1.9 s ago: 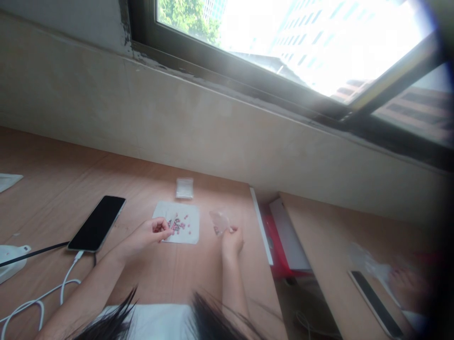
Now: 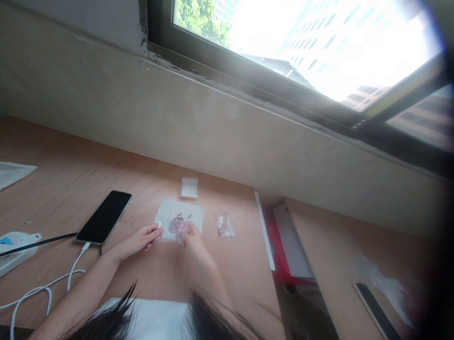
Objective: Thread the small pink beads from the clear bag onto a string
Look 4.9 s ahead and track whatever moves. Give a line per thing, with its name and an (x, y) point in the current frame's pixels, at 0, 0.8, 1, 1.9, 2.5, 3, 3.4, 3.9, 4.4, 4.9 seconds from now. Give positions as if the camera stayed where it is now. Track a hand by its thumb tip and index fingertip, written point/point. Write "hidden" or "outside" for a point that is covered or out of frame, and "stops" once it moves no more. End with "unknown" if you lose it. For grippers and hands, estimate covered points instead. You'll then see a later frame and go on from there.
small clear zip bag: (171, 230) (163, 225) (163, 225) (175, 225) (177, 240) (182, 245) (185, 241) (183, 223) (190, 187) (188, 186)
left hand: (163, 227)/(160, 237) (155, 217)/(153, 226) (158, 214)/(155, 223) (161, 215)/(157, 230) (179, 222)/(177, 231) (184, 224)/(179, 235) (182, 224)/(177, 233) (170, 214)/(166, 221) (169, 217)/(163, 224) (169, 217)/(163, 224)
right hand: (180, 227)/(183, 227) (173, 229)/(177, 232) (174, 229)/(177, 232) (192, 224)/(192, 223) (191, 227)/(193, 230) (188, 225)/(187, 229) (189, 223)/(190, 230) (192, 212)/(191, 216) (196, 187)/(197, 186) (192, 186)/(192, 184)

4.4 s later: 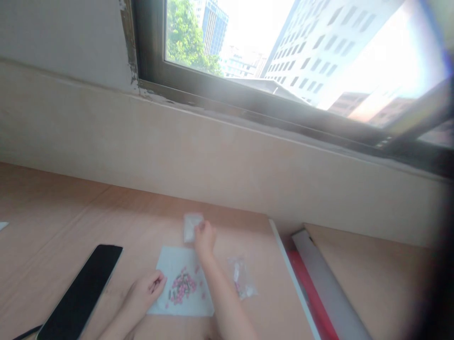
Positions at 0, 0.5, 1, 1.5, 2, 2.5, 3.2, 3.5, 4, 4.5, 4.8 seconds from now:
small clear zip bag: (242, 278) (242, 278) (237, 268) (197, 298) (190, 306) (183, 323) (179, 310) (172, 308) (158, 293) (159, 294) (166, 294)
left hand: (167, 279)/(160, 289) (168, 278)/(160, 289) (166, 281)/(161, 289) (180, 309)/(179, 314) (186, 320)/(182, 322) outside (179, 315)/(168, 327) (162, 306)/(160, 318) (149, 285)/(147, 290) (152, 283)/(147, 293) (158, 284)/(154, 299)
right hand: (200, 227)/(200, 225) (195, 228)/(194, 223) (239, 276)/(241, 268) (214, 306)/(204, 301) (199, 312)/(191, 307) (180, 324)/(183, 328) (182, 302)/(179, 299) (184, 311)/(178, 299) (172, 302)/(176, 300) stops

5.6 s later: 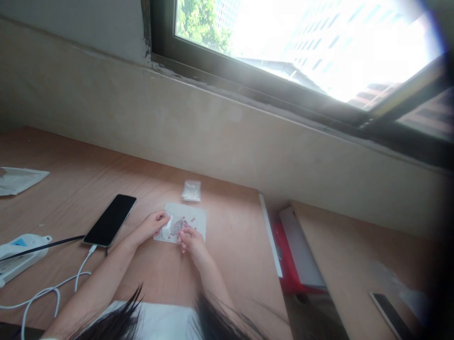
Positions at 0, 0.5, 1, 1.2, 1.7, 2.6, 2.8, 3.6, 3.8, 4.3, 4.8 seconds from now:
small clear zip bag: (172, 228) (174, 229) (178, 243) (181, 246) (183, 239) (185, 237) (186, 241) (193, 202) (193, 189) stops
left hand: (172, 217)/(171, 221) (166, 210)/(167, 210) (180, 223)/(177, 229) (183, 225)/(174, 235) (180, 221)/(175, 232) (185, 224)/(179, 232) (187, 224)/(181, 232) (172, 217)/(169, 222) (172, 221)/(171, 225) stops
right hand: (181, 232)/(180, 233) (192, 227)/(189, 226) (193, 231)/(193, 232) (194, 232)/(195, 234) (197, 226)/(199, 231) (191, 223)/(192, 230) (190, 224)/(189, 228) (198, 205)/(198, 208) (197, 189)/(198, 187) (199, 190)/(204, 182) (202, 192)/(201, 189)

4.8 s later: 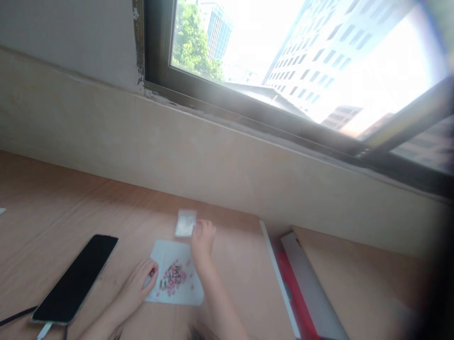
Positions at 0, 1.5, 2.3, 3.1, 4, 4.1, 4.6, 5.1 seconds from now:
left hand: (156, 271)/(158, 273) (143, 295)/(146, 295) stops
right hand: (198, 228)/(196, 223) (211, 299)/(208, 306) (211, 299)/(208, 305) (209, 294)/(206, 302) stops

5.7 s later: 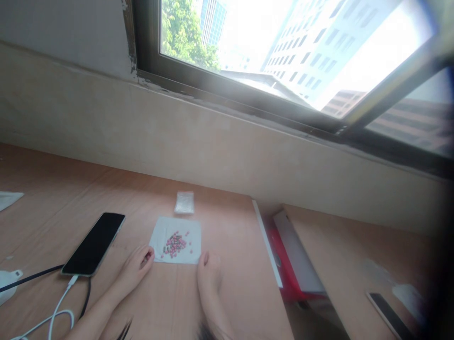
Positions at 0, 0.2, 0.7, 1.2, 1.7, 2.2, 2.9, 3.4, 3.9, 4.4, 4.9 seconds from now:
small clear zip bag: (184, 202) (184, 202) (184, 202) (184, 202) (184, 202) (185, 202) (183, 248) (172, 258) (171, 261) (170, 254) (167, 258)
left hand: (152, 255)/(155, 254) (152, 255)/(154, 254) (152, 255)/(154, 256) (153, 253)/(155, 255) (153, 252)/(154, 257) (152, 252)/(153, 257) (168, 251)/(171, 251) (173, 264)/(171, 269) (166, 251)/(163, 257) (163, 253)/(163, 251) (168, 280)/(180, 249)
right hand: (206, 254)/(204, 263) (206, 253)/(204, 263) (206, 253)/(205, 261) (207, 249)/(205, 256) (193, 219)/(192, 219) (191, 210)/(186, 209) (197, 242)/(199, 243) (172, 259)/(172, 265) (180, 256)/(180, 262) (176, 255)/(176, 264) (177, 257)/(177, 265)

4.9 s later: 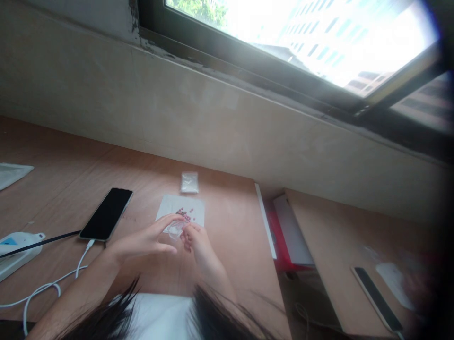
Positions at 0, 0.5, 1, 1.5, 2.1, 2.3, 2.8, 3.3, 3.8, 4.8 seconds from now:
small clear zip bag: (175, 230) (169, 226) (171, 225) (173, 222) (171, 222) (172, 221) (171, 219) (168, 219) (167, 219) (176, 219)
left hand: (178, 246)/(188, 221) (173, 234)/(180, 218) (175, 232)/(178, 218) (176, 230)/(178, 216) (175, 229)/(178, 216) (177, 228)/(178, 214) (176, 225)/(177, 213) (172, 225)/(173, 212) (172, 224)/(172, 213) (180, 222)/(179, 209)
right hand: (184, 229)/(185, 236) (197, 228)/(197, 227) (190, 218)/(192, 216) (185, 215)/(185, 212) (187, 213)/(187, 214) (191, 213)/(191, 210) (183, 211)/(183, 211) (185, 213)/(185, 213) (183, 218)/(185, 211) (185, 220)/(183, 220)

